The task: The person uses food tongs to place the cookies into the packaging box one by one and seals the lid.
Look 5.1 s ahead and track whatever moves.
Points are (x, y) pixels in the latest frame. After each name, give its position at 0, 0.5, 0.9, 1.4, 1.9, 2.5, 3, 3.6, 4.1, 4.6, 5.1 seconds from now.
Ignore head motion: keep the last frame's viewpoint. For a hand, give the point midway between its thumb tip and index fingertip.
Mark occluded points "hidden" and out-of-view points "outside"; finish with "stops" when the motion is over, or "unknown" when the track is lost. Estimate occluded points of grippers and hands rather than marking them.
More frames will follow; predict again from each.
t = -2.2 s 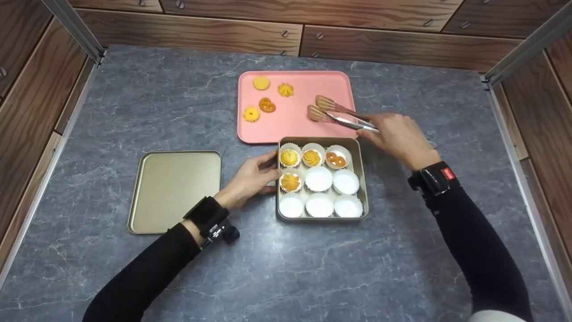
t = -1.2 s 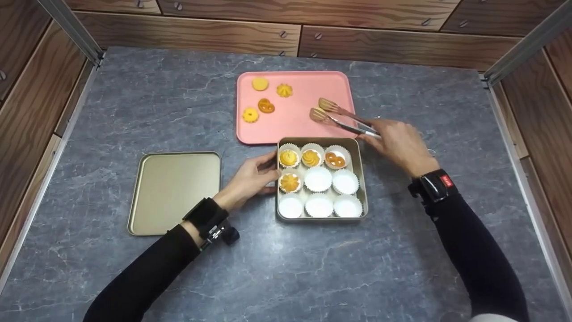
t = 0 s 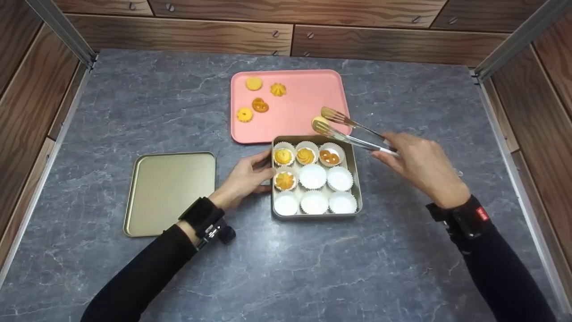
metal food tongs: (370, 141) (370, 159) (367, 169) (367, 179) (366, 180) (366, 181) (362, 173) (344, 137) (330, 113) (323, 100) (316, 98)
plain round yellow cookie: (320, 123) (319, 141) (316, 154) (313, 170) (311, 176) stops
right hand: (382, 151) (384, 168) (384, 178) (381, 186) (378, 186) (378, 186) (376, 181) (359, 147) (344, 127) (337, 117) (329, 113)

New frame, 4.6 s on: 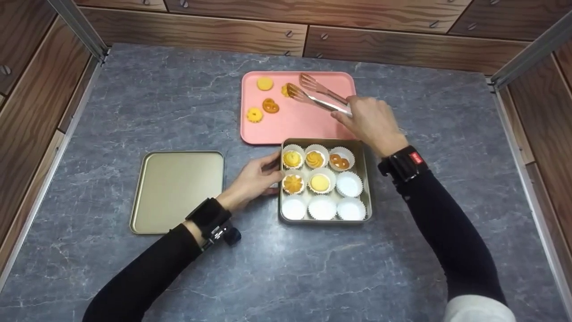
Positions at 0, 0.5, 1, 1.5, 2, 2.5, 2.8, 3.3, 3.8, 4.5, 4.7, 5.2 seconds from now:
metal food tongs: (335, 104) (328, 101) (323, 100) (324, 101) (332, 100) (339, 108) (339, 107) (343, 108) (347, 114) (357, 123) (360, 125) (364, 131)
ridged star-shaped cookie: (289, 90) (289, 90) (291, 88) (292, 89) (301, 90) (307, 97) (307, 96) (309, 101) (313, 101) (322, 109) (325, 110) (327, 115)
right hand: (348, 121) (341, 116) (334, 115) (335, 115) (344, 115) (352, 123) (350, 122) (356, 125) (361, 132) (366, 136) (370, 139) (374, 144)

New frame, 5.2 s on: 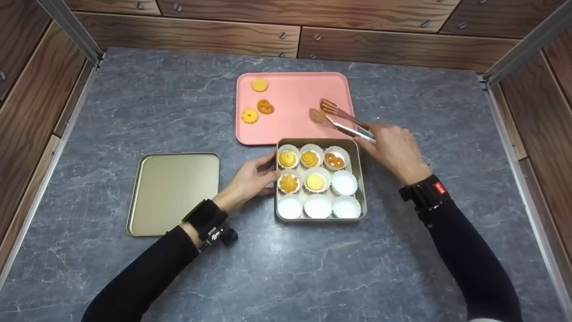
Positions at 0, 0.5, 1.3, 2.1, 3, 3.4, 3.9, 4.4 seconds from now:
ridged star-shaped cookie: (321, 115) (320, 114) (321, 127) (323, 122) (323, 125) (323, 124) (322, 125) (315, 132)

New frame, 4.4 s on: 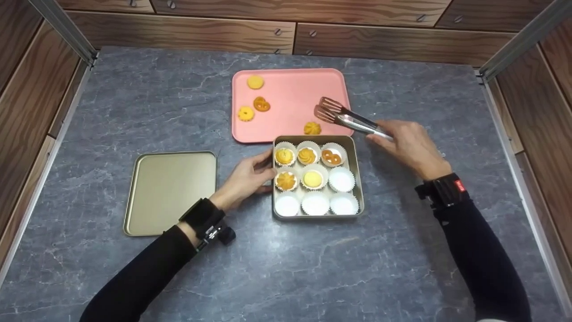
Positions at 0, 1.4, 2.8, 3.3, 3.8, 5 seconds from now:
metal food tongs: (366, 125) (364, 126) (384, 147) (388, 169) (395, 184) (389, 186)
ridged star-shaped cookie: (312, 129) (326, 111) (336, 127) (336, 152) (341, 172) (336, 184)
right hand: (376, 137) (373, 137) (397, 156) (403, 179) (410, 191) (404, 190)

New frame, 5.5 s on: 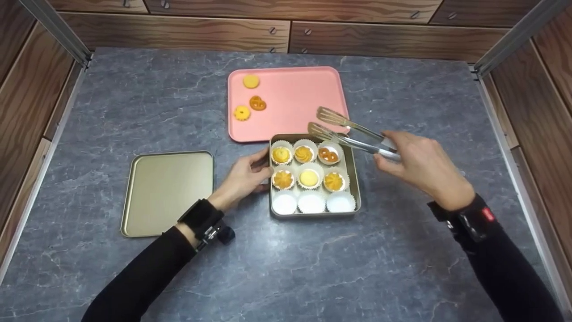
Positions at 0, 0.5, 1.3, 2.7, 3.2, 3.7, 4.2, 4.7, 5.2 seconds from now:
metal food tongs: (368, 142) (332, 123) (309, 108) (311, 111) (317, 115) (324, 126) (336, 144) (347, 167) (348, 188)
brown pretzel-shaped cookie: (258, 104) (258, 104) (258, 104) (269, 102) (274, 103) (277, 111) (283, 127) (292, 152) (288, 184)
right hand: (384, 151) (348, 133) (320, 120) (324, 126) (334, 129) (342, 141) (352, 157) (365, 178) (365, 193)

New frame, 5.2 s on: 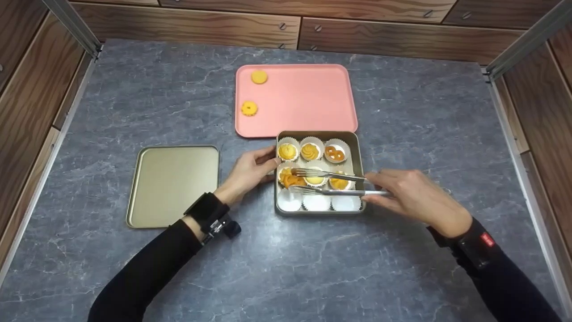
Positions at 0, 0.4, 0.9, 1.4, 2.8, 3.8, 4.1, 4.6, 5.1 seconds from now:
metal food tongs: (353, 187) (350, 195) (346, 195) (347, 196) (303, 85) (295, 84) (301, 83) (325, 83) (337, 106)
brown pretzel-shaped cookie: (293, 181) (291, 194) (288, 197) (290, 202) stops
plain round yellow cookie: (259, 77) (259, 77) (259, 77) (259, 77) (259, 77) (261, 73) (267, 71) (289, 67) (297, 83)
right hand: (370, 193) (367, 200) (361, 199) (364, 199) (319, 98) (309, 98) (315, 98) (341, 100) (353, 123)

